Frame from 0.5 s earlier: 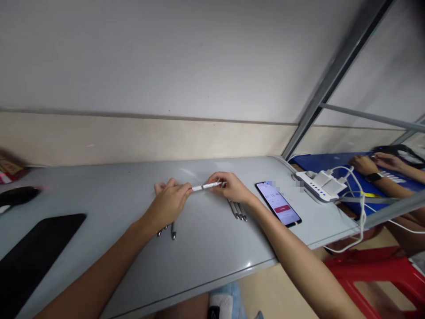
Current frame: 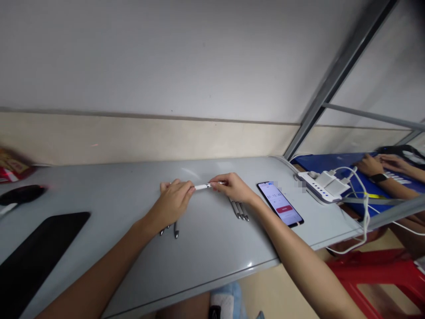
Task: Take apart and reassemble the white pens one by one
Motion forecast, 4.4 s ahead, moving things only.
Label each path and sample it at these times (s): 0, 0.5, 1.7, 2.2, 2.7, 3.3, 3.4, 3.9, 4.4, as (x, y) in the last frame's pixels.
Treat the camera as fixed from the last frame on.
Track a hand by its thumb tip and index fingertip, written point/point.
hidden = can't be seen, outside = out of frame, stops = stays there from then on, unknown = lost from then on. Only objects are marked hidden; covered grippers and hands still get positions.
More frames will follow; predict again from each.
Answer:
white pen with grey grip: (205, 186) (207, 189) (205, 188) (204, 187) (205, 185) (204, 185) (203, 187) (203, 183) (234, 178)
left hand: (194, 190)/(193, 196) (195, 192)/(194, 197) (195, 193)/(195, 196) (194, 192)/(195, 194) (194, 191)/(194, 194) (193, 192)/(193, 196) (193, 192)/(192, 198) (189, 189)/(192, 192) (181, 186)/(185, 185)
right hand: (213, 186)/(209, 187) (214, 190)/(210, 189) (209, 191)/(205, 188) (214, 183)/(215, 193) (213, 187)/(214, 188) (213, 186)/(213, 189) (213, 184)/(217, 193) (214, 179)/(214, 189) (234, 160)/(232, 155)

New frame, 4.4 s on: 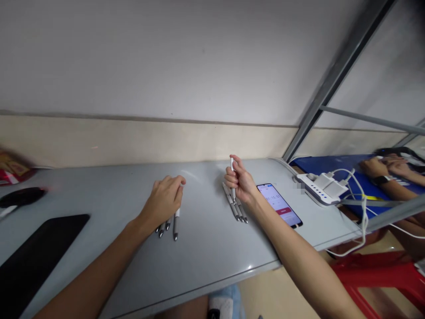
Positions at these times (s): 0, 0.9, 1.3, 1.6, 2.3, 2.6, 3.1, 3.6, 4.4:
white pen with grey grip: (233, 181) (225, 184) (224, 183) (221, 193) (226, 204) stops
white pen with grey grip: (177, 218) (177, 216) (177, 213) (178, 214) (177, 215) (177, 215) (178, 214) (195, 199) (200, 185)
left hand: (181, 188)/(185, 187) (182, 197)/(182, 198) (185, 202)/(186, 203) (186, 203)/(187, 202) (187, 203)/(189, 200) (188, 204)/(190, 200) (188, 204)/(190, 199) (196, 199)/(199, 195) (182, 190)/(186, 196)
right hand: (233, 163)/(231, 158) (228, 166)/(228, 162) (227, 166)/(227, 163) (219, 176)/(219, 175) (217, 189)/(219, 183) (215, 191)/(219, 183) (217, 185)/(221, 178) (207, 193)/(203, 183) (211, 185)/(210, 188)

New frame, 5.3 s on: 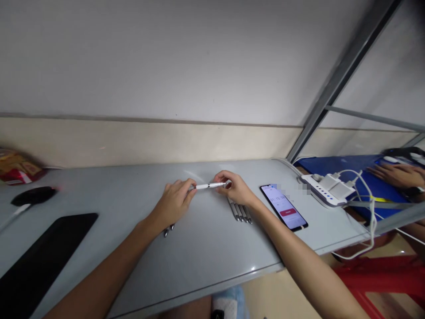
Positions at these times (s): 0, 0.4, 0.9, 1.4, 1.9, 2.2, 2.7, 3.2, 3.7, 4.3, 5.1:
white pen with grey grip: (209, 185) (209, 187) (208, 182) (206, 187) (206, 186) (207, 186) (206, 186) (206, 187) (205, 186) (205, 188) (232, 182)
left hand: (196, 190)/(196, 190) (195, 190)/(192, 198) (191, 189)/(197, 187) (196, 191)/(197, 196) (196, 190)/(197, 193) (196, 190)/(196, 192) (195, 191)/(197, 193) (196, 190)/(196, 195) (195, 190)/(195, 195) (194, 191)/(195, 197) (195, 192)/(195, 189)
right hand: (215, 189)/(214, 183) (218, 189)/(214, 187) (227, 179)/(221, 177) (214, 188)/(209, 184) (217, 184)/(217, 191) (217, 186)/(217, 190) (216, 188)/(215, 185) (217, 183)/(217, 194) (216, 184)/(216, 191) (214, 190)/(211, 186) (235, 166)/(233, 160)

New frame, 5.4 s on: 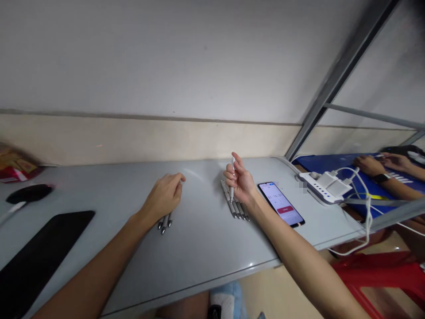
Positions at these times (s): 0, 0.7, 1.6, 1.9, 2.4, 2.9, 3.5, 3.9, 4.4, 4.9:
white pen with grey grip: (232, 180) (231, 181) (232, 179) (233, 180) (234, 180) (234, 178) (234, 178) (230, 179) (232, 179) (222, 189)
white pen with grey grip: (171, 218) (171, 218) (171, 218) (171, 218) (171, 218) (171, 218) (171, 218) (171, 218) (171, 218) (175, 206)
left hand: (180, 185)/(185, 183) (177, 188)/(182, 182) (176, 185)/(177, 180) (176, 186)/(176, 181) (173, 185)/(174, 180) (171, 183)/(174, 179) (172, 184)/(174, 180) (173, 183)/(175, 180) (172, 185)/(176, 177) (182, 189)/(179, 184)
right hand: (233, 163)/(235, 156) (231, 162)/(232, 158) (233, 161)/(233, 156) (233, 161)/(234, 159) (234, 161)/(234, 156) (235, 161)/(236, 157) (235, 160)/(237, 158) (233, 161)/(229, 155) (232, 162)/(233, 159) (219, 177)/(218, 171)

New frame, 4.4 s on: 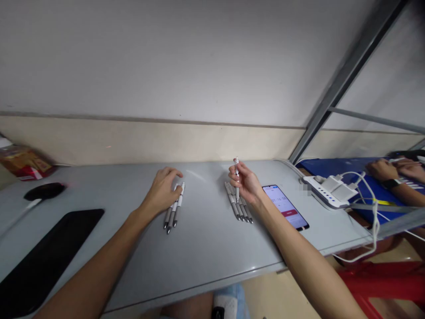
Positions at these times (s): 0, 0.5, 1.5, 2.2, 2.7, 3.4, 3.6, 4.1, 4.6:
white pen with grey grip: (237, 181) (227, 191) (229, 203) stops
white pen with grey grip: (179, 205) (181, 206) (182, 206) (192, 200) (208, 189) (208, 184) stops
left hand: (178, 185)/(182, 179) (187, 190)/(184, 186) (190, 195)/(180, 198) (194, 198)/(187, 201) (206, 195)/(203, 194) (193, 187)/(194, 195) (195, 187)/(196, 193) (197, 188)/(198, 190) (198, 190)/(196, 196)
right hand: (237, 165)/(237, 162) (224, 179)/(223, 173) (223, 186)/(224, 182) (221, 184)/(220, 180) (218, 179)/(224, 191) (216, 184)/(217, 188) (217, 184)/(217, 186) (218, 187)/(217, 181) (217, 186)/(214, 189)

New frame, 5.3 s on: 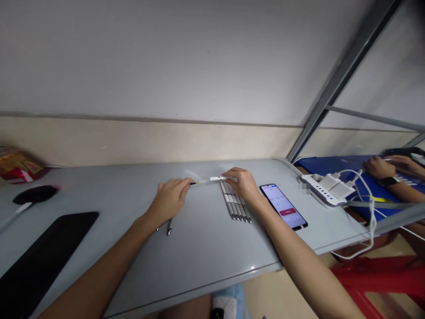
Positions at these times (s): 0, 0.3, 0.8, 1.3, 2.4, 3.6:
left hand: (188, 187)/(195, 185) (194, 189)/(198, 189) (196, 191)/(196, 194) stops
right hand: (228, 179)/(222, 177) (219, 184)/(213, 181) (216, 185)/(210, 185) (216, 185)/(217, 191) (217, 186)/(219, 193) (213, 184)/(212, 189)

